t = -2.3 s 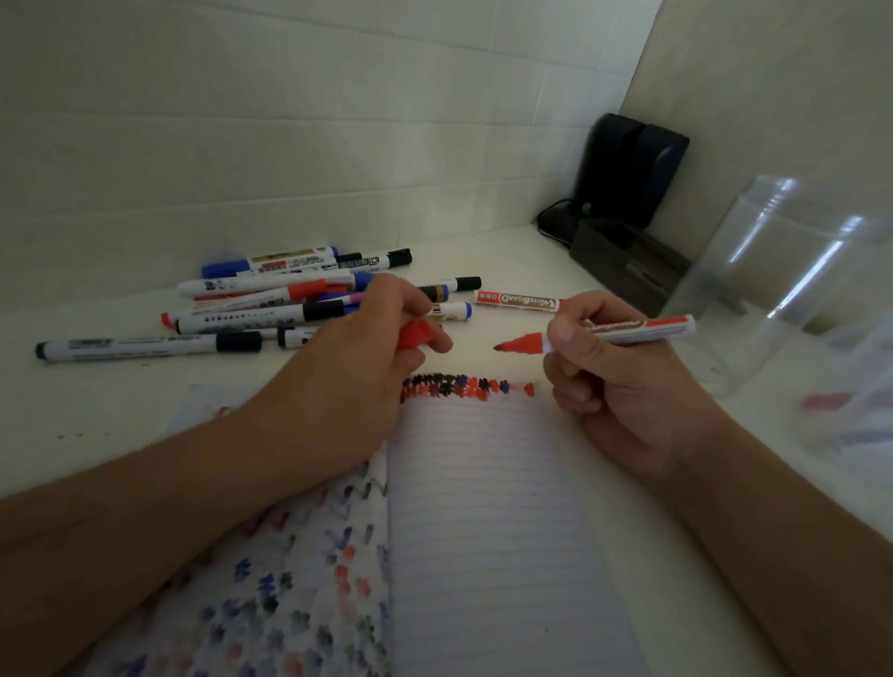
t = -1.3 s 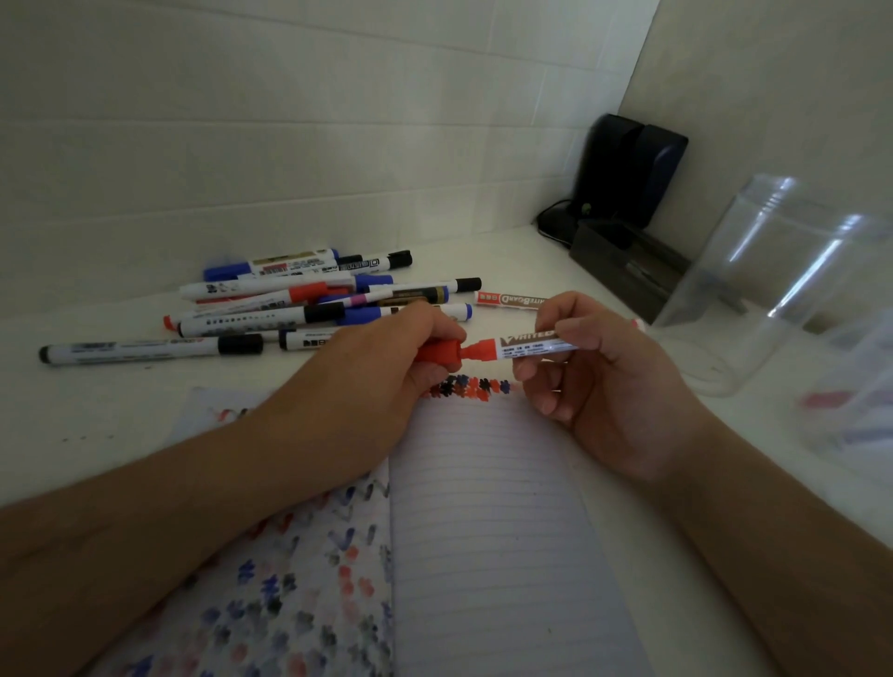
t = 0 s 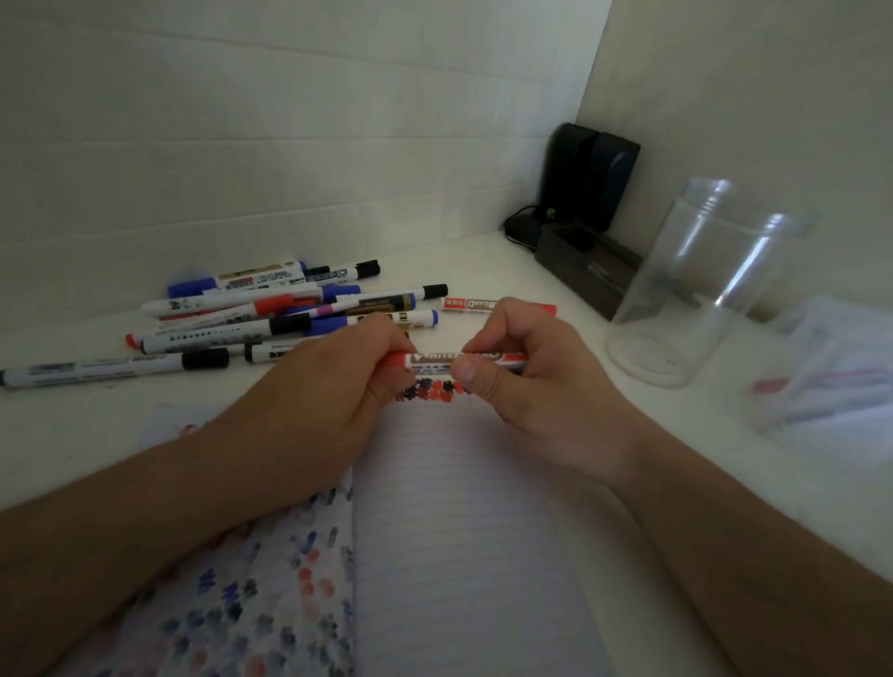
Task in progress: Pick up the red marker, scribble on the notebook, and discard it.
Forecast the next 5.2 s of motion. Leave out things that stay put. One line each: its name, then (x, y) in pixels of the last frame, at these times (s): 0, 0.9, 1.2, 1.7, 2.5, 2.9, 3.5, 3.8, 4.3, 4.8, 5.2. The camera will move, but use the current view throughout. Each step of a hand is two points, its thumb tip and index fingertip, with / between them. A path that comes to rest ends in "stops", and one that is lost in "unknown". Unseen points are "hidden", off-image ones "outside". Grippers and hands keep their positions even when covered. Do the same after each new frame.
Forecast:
red whiteboard marker: (458, 364) outside hidden hidden hidden hidden hidden hidden hidden hidden hidden
red whiteboard marker: hidden hidden hidden hidden hidden hidden hidden hidden outside hidden (674, 397)
left hand: (411, 361)/(417, 367) outside outside outside outside outside outside outside outside unknown
right hand: (447, 361)/(475, 368) outside outside outside outside outside outside outside outside outside (626, 355)/(652, 395)

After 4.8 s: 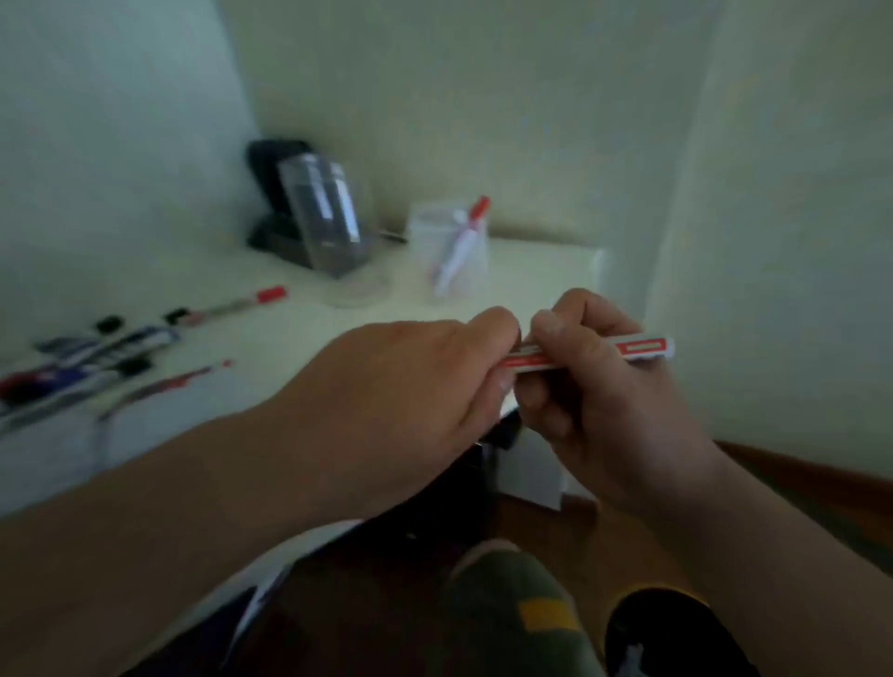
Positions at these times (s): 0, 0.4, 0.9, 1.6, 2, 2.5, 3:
red whiteboard marker: (572, 355) (154, 294) (210, 322) (218, 320) (211, 329) (218, 324) (249, 258)
left hand: (522, 368)/(501, 377) (80, 374)/(86, 318) (169, 395)/(156, 377) (165, 397)/(153, 381) (168, 398)/(147, 380) (164, 398)/(149, 382) (148, 323)/(158, 304)
right hand: (529, 324)/(559, 368) (130, 284)/(127, 297) (184, 351)/(193, 346) (198, 347)/(204, 340) (188, 353)/(198, 352) (192, 346)/(203, 344) (213, 261)/(249, 268)

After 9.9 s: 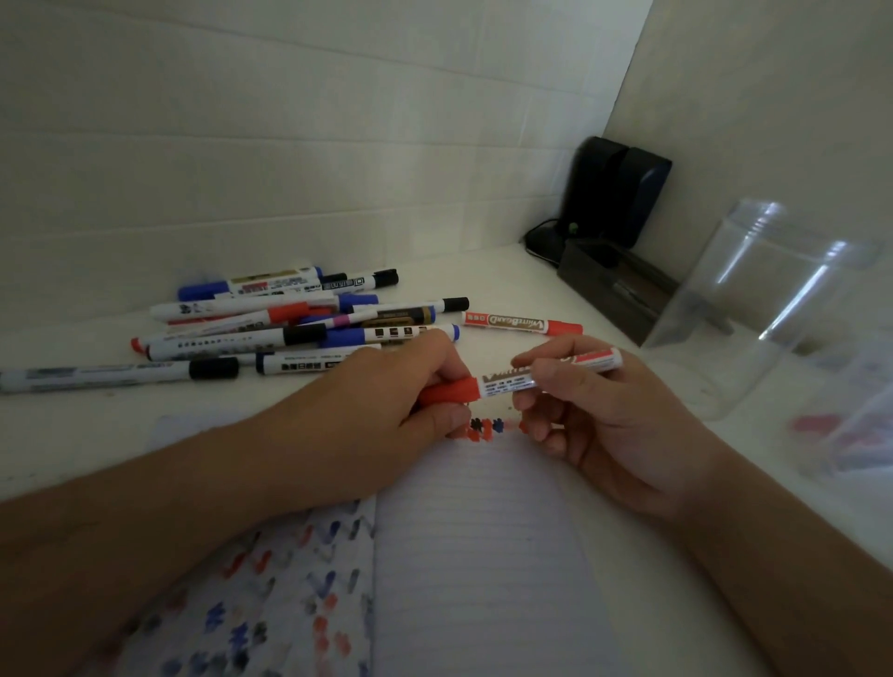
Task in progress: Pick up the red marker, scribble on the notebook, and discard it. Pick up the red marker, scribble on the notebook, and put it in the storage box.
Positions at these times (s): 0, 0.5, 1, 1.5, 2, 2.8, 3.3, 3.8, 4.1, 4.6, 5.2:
red whiteboard marker: (519, 378) (510, 373) (782, 412) outside stops
red whiteboard marker: (522, 322) (522, 322) (522, 322) (522, 322) (505, 322) (502, 342) (581, 286) (581, 371) (574, 377) (572, 381) (578, 375)
left hand: (476, 407)/(478, 388) (463, 371)/(461, 386) (692, 468)/(746, 408) (598, 487)/(624, 481) (413, 371)/(426, 364) (461, 361)/(475, 335) (480, 463)/(447, 396) (483, 471)/(466, 409) stops
right hand: (523, 366)/(520, 369) (518, 366)/(509, 369) (845, 402)/(885, 429) outside (518, 329)/(514, 294) (449, 305)/(476, 337) (579, 224)/(547, 284) (516, 388)/(551, 399) (513, 396)/(546, 404) (514, 402)/(545, 410) (518, 396)/(551, 405)

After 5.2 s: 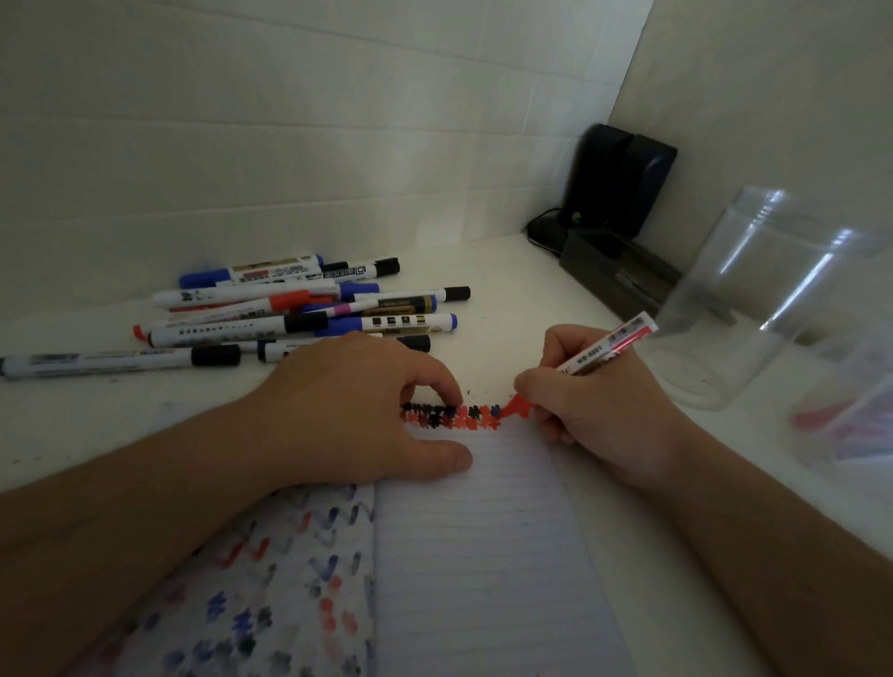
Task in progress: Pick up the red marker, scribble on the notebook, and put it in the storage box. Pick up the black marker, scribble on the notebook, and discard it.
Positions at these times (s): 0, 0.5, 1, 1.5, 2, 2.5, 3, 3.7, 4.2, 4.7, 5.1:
red whiteboard marker: (579, 364) (615, 331) (545, 345) (495, 344) (490, 346) (793, 405) outside hidden hidden hidden hidden
black whiteboard marker: (300, 348) (300, 348) (300, 348) (300, 348) (300, 348) (300, 348) (300, 348) (300, 348) (436, 372) (486, 360) (487, 365)
left hand: (484, 457)/(469, 396) (416, 380)/(457, 341) (457, 368)/(448, 348) (457, 343)/(458, 340) (461, 344)/(445, 346) (675, 396)/(693, 371) (832, 505)/(850, 472) (358, 355)/(358, 329) (446, 373)/(442, 300) (435, 373)/(440, 365) (457, 392)/(447, 336)
right hand: (519, 384)/(552, 394) (544, 330)/(581, 332) (564, 348)/(528, 339) (509, 353)/(495, 343) (500, 352)/(499, 358) (776, 388)/(797, 399) outside (427, 351)/(418, 330) (412, 369)/(406, 355) (442, 321)/(452, 330) (464, 324)/(452, 340)

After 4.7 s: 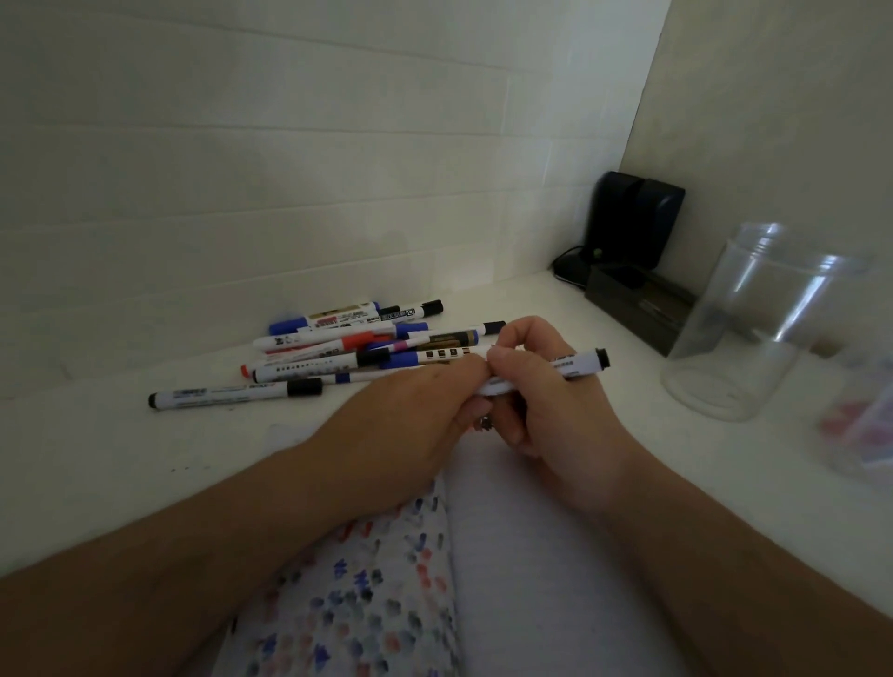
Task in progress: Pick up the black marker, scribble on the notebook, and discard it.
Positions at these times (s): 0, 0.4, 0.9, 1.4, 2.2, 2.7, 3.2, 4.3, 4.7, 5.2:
black whiteboard marker: (530, 375) (533, 376) (641, 386) (621, 388) (625, 390) (624, 389) (652, 380) (539, 387) (504, 372) (611, 255)
left hand: (488, 391)/(489, 386) (506, 405)/(494, 361) (531, 484)/(521, 419) (531, 480)/(518, 415) (531, 480)/(518, 415) (533, 479)/(518, 412) (462, 379)/(465, 351) (479, 376)/(485, 388) (465, 371)/(469, 381) (482, 401)/(494, 377)
right hand: (490, 349)/(498, 356) (509, 350)/(500, 364) (566, 404)/(590, 410) (560, 406)/(586, 417) (564, 406)/(589, 418) (565, 404)/(585, 414) (585, 376)/(607, 380) (560, 390)/(538, 382) (532, 383)/(516, 379) (638, 253)/(616, 263)

